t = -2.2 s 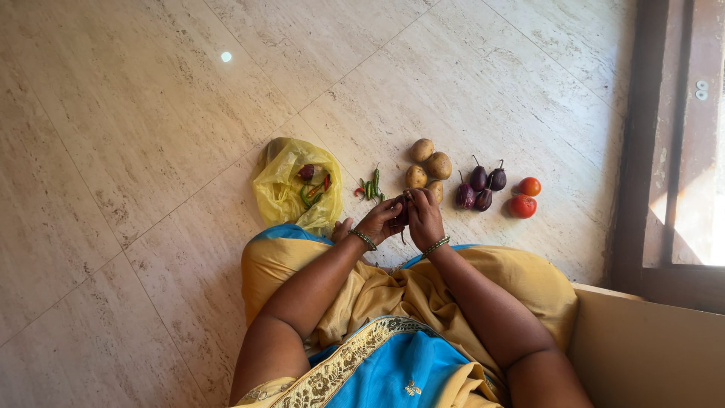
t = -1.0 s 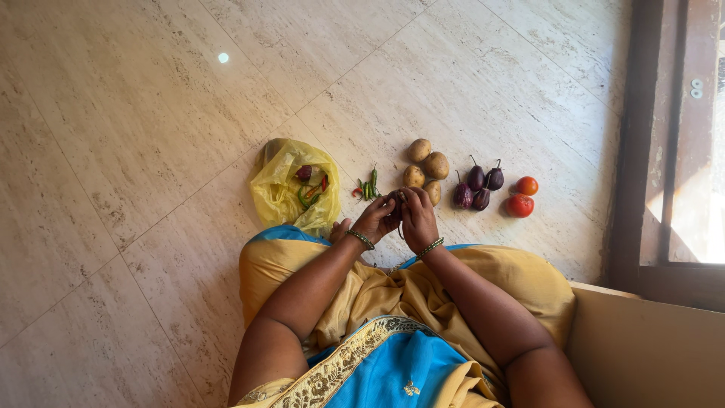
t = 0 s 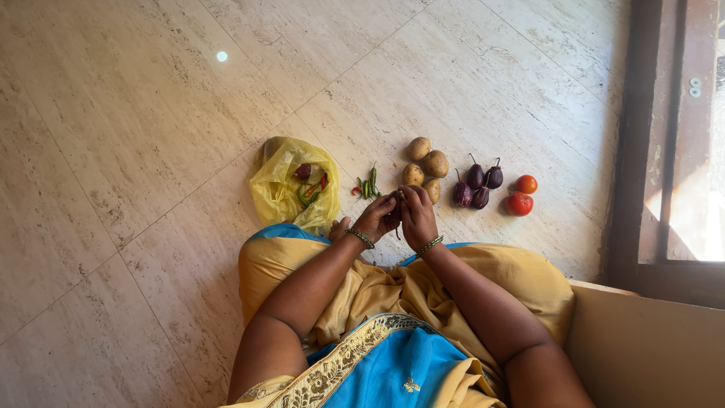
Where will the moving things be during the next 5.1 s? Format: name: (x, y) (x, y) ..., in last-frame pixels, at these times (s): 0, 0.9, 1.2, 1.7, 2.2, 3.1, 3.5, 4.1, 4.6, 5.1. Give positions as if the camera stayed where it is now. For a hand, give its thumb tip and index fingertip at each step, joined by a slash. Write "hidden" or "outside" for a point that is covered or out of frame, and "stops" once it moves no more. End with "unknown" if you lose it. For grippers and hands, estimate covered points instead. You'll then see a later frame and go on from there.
left hand: (392, 198)/(399, 198) (393, 200)/(399, 196) (386, 195)/(390, 191) (395, 203)/(398, 197) (386, 195)/(392, 188) (391, 199)/(394, 185) (400, 208)/(403, 193) (397, 205)/(399, 190) (397, 206)/(395, 191) (402, 211)/(401, 197)

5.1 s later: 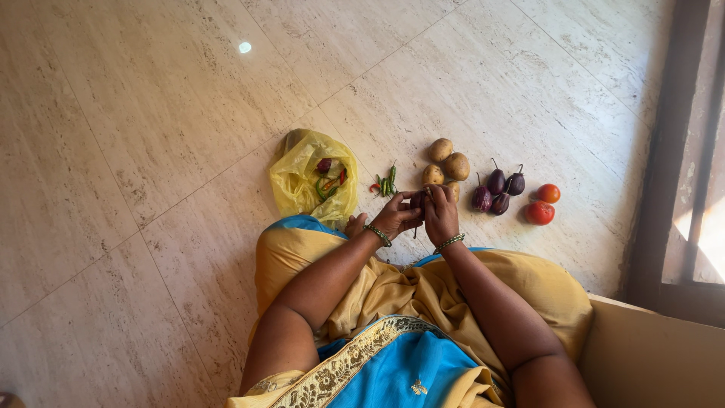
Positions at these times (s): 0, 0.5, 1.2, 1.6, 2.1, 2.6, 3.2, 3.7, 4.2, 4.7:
right hand: (429, 197)/(428, 185) (420, 204)/(417, 188) (418, 205)/(416, 189) (427, 195)/(425, 184) (423, 198)/(422, 186) (416, 205)/(415, 188) (416, 203)/(416, 188) (426, 198)/(423, 185) (416, 204)/(415, 187) (425, 199)/(422, 184)

